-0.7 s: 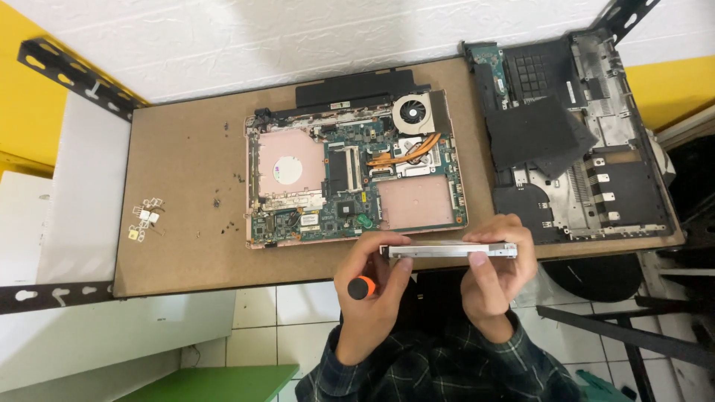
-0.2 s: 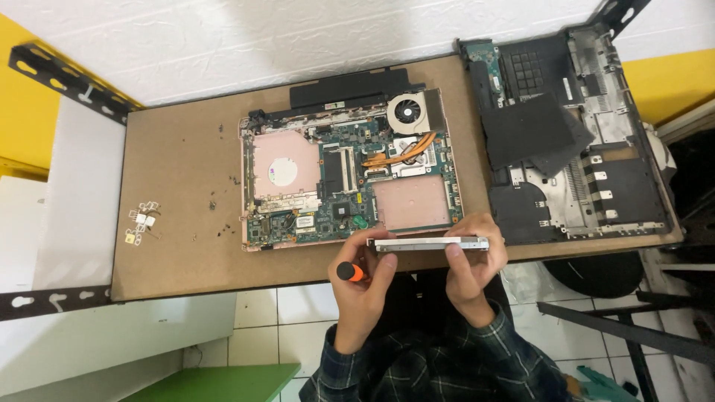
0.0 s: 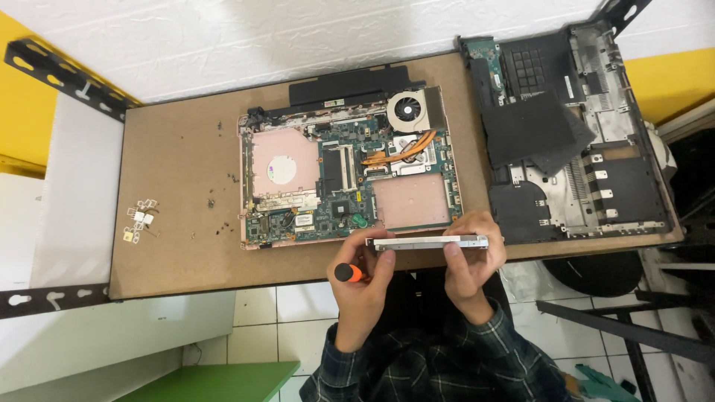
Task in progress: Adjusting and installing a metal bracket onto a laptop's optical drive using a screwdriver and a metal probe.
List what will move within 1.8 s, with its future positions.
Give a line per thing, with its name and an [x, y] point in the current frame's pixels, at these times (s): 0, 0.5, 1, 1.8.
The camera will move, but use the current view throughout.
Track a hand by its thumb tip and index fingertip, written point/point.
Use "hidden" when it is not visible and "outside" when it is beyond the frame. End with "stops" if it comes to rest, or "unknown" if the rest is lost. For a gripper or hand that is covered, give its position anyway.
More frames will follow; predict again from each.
silver laptop optical drive: [428, 241] [428, 241] [422, 234] [403, 231]
orange and black screwdriver: [349, 274] [348, 273] [341, 266] [325, 265]
left hand: [389, 250]/[387, 237] [390, 249]/[388, 236] [384, 241]/[382, 230] [368, 247]/[364, 230]
right hand: [450, 242]/[456, 235] [450, 243]/[457, 229] [445, 234]/[452, 230] [425, 229]/[433, 222]

